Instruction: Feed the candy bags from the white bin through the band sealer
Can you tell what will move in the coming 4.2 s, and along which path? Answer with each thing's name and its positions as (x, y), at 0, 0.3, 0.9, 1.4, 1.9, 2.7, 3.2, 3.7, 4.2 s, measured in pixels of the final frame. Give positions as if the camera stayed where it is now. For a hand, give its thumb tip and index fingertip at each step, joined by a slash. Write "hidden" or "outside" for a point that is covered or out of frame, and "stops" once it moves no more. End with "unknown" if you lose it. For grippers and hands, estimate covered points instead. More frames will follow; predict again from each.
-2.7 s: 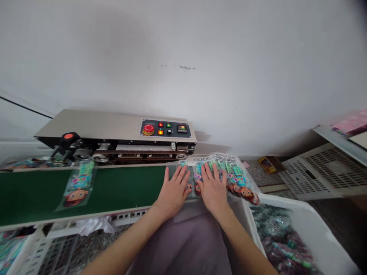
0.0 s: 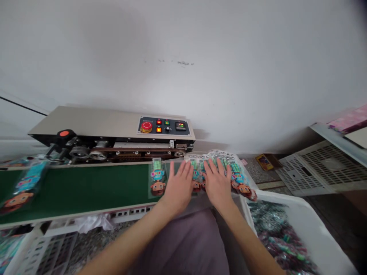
cartoon doll candy bag: (196, 177) (187, 177) (122, 182) (122, 182) hidden hidden hidden hidden hidden
cartoon doll candy bag: hidden hidden (198, 177) (198, 176) (182, 177) (91, 185) (91, 185) hidden hidden
cartoon doll candy bag: hidden hidden hidden hidden (197, 177) (184, 178) (134, 180) (134, 180) hidden
cartoon doll candy bag: hidden hidden hidden hidden hidden hidden (200, 175) (181, 177) (127, 181)
left hand: (193, 181)/(192, 168) (193, 184)/(194, 171) (200, 184)/(201, 171) (199, 185)/(200, 171) (189, 184)/(189, 171) (189, 184)/(190, 170) (208, 185)/(207, 172) (186, 186)/(188, 173) (205, 182)/(204, 169)
right hand: (203, 173)/(202, 163) (200, 176)/(200, 165) (204, 172)/(198, 165) (204, 164)/(196, 159) (203, 176)/(199, 168) (193, 167)/(199, 158) (226, 171)/(229, 162) (193, 171)/(198, 162) (209, 173)/(212, 163)

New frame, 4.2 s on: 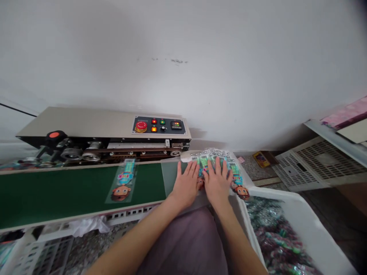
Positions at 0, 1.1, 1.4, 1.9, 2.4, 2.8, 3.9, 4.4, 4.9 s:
cartoon doll candy bag: (195, 176) (89, 187) (89, 187) hidden hidden hidden hidden hidden hidden
cartoon doll candy bag: hidden (182, 177) (165, 176) (99, 185) (99, 185) hidden hidden hidden hidden
cartoon doll candy bag: hidden (197, 173) (197, 174) (185, 177) (134, 181) (134, 181) hidden hidden hidden
cartoon doll candy bag: hidden hidden hidden hidden hidden hidden (177, 174) (117, 183) (117, 183)
cartoon doll candy bag: hidden hidden hidden hidden hidden hidden hidden (187, 174) (155, 177)
left hand: (201, 180)/(201, 167) (189, 180)/(189, 167) (189, 178)/(186, 166) (187, 181)/(190, 169) (193, 183)/(195, 172) (187, 174)/(193, 170) (178, 180)/(178, 167) (198, 184)/(198, 169) (186, 178)/(185, 166)
right hand: (206, 171)/(209, 161) (192, 172)/(192, 163) (205, 169)/(206, 159) (197, 168)/(205, 157) (215, 171)/(214, 160) (198, 163)/(200, 154) (187, 170)/(190, 159) (207, 172)/(207, 160) (192, 168)/(195, 159)

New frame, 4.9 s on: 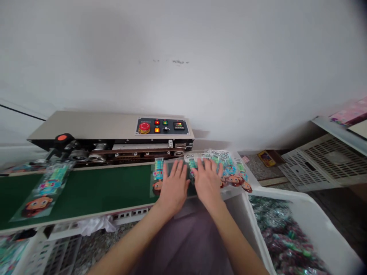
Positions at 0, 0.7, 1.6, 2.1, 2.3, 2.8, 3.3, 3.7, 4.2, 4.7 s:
cartoon doll candy bag: (158, 177) (64, 190) hidden hidden hidden hidden hidden hidden hidden hidden
cartoon doll candy bag: (194, 172) (175, 175) (48, 189) hidden hidden hidden hidden hidden hidden hidden
cartoon doll candy bag: hidden (194, 173) (147, 179) (147, 179) (147, 179) hidden hidden hidden hidden hidden
cartoon doll candy bag: hidden hidden (191, 176) (187, 176) (181, 177) (128, 182) (128, 182) hidden hidden hidden
cartoon doll candy bag: hidden hidden hidden hidden hidden (197, 176) (195, 177) (169, 179) (110, 185) (110, 185)
cartoon doll candy bag: hidden hidden hidden hidden hidden hidden hidden (194, 174) (193, 176) (166, 178)
left hand: (189, 179)/(188, 166) (176, 176)/(182, 165) (191, 179)/(194, 168) (190, 182)/(192, 169) (186, 180)/(186, 168) (197, 179)/(198, 167) (198, 180)/(200, 167) (181, 177)/(181, 164) (196, 181)/(195, 168) (180, 178)/(177, 166)
right hand: (195, 168)/(198, 160) (195, 171)/(192, 161) (201, 170)/(202, 160) (199, 173)/(199, 162) (193, 176)/(192, 164) (203, 173)/(205, 163) (203, 175)/(204, 164) (190, 176)/(191, 164) (203, 175)/(202, 165) (193, 172)/(192, 163)

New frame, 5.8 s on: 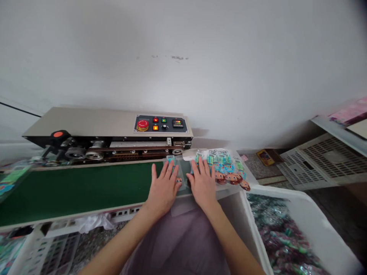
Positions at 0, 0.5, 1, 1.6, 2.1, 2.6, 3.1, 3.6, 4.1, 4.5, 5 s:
cartoon doll candy bag: (174, 174) (113, 181) (113, 181) hidden hidden hidden hidden hidden hidden hidden hidden
cartoon doll candy bag: hidden (194, 173) (190, 175) (188, 175) (176, 175) (114, 180) (114, 180) hidden hidden hidden hidden
cartoon doll candy bag: hidden hidden hidden hidden (191, 171) (186, 175) (142, 176) (142, 176) hidden hidden hidden
cartoon doll candy bag: hidden hidden hidden hidden hidden (203, 175) (191, 174) (165, 175) (103, 182) (103, 182) hidden
cartoon doll candy bag: hidden hidden hidden hidden hidden hidden hidden (194, 171) (186, 173) (152, 175) (82, 186)
cartoon doll candy bag: hidden hidden hidden hidden hidden hidden hidden hidden (200, 173) (190, 172) (191, 174)
left hand: (181, 180)/(180, 166) (195, 180)/(199, 168) (191, 180)/(194, 167) (192, 180)/(192, 166) (180, 177)/(179, 164) (192, 180)/(192, 166) (194, 180)/(193, 167) (180, 178)/(179, 166) (189, 181)/(190, 167) (181, 178)/(180, 165) (193, 185)/(194, 172)
right hand: (191, 172)/(193, 160) (202, 173)/(203, 164) (200, 167)/(195, 160) (203, 168)/(200, 159) (194, 171)/(194, 162) (206, 173)/(204, 164) (203, 164)/(200, 157) (196, 173)/(198, 162) (201, 174)/(200, 163) (199, 169)/(197, 159) (196, 161)/(188, 158)

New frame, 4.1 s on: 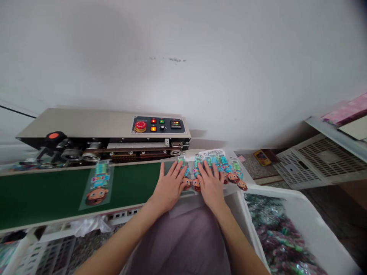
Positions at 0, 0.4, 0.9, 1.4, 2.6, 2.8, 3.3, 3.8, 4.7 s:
cartoon doll candy bag: (183, 174) (148, 177) (76, 189) (76, 189) hidden hidden hidden hidden hidden
cartoon doll candy bag: (197, 174) (187, 173) (188, 175) (185, 174) (95, 184) (95, 184) hidden hidden hidden
cartoon doll candy bag: hidden hidden hidden hidden (189, 172) (189, 172) (187, 173) (171, 173) (44, 191)
cartoon doll candy bag: hidden hidden hidden hidden hidden hidden hidden (197, 170) (179, 175)
left hand: (186, 182)/(187, 168) (178, 179)/(177, 166) (190, 186)/(191, 173) (191, 185)/(191, 170) (197, 186)/(195, 172) (196, 186)/(195, 172) (193, 185)/(193, 171) (174, 185)/(175, 171) (185, 182)/(185, 168)
right hand: (198, 175)/(197, 164) (196, 169)/(194, 160) (193, 162)/(185, 159) (202, 166)/(195, 156) (194, 161)/(187, 156) (194, 160)/(187, 156) (214, 170)/(215, 160) (193, 172)/(197, 163) (197, 172)/(193, 163)

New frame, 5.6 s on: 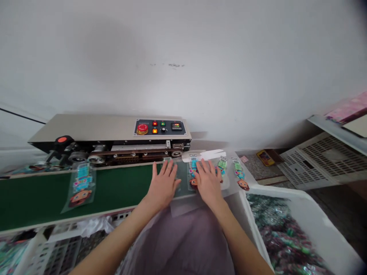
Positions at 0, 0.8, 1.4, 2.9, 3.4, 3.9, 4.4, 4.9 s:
cartoon doll candy bag: (169, 176) (71, 190) hidden hidden hidden hidden hidden hidden
cartoon doll candy bag: (194, 173) (192, 173) (145, 176) hidden hidden hidden hidden hidden
cartoon doll candy bag: (221, 170) (220, 170) (196, 172) (196, 172) hidden hidden hidden hidden
cartoon doll candy bag: (240, 175) (240, 175) (238, 171) (185, 174) (162, 177) hidden hidden hidden
left hand: (182, 178)/(181, 166) (195, 186)/(194, 171) (168, 186)/(164, 172) (103, 231)/(106, 206) unknown
right hand: (198, 171)/(197, 163) (216, 172)/(220, 164) (231, 176)/(234, 169) (188, 181)/(183, 171) (160, 185)/(159, 173) outside outside outside

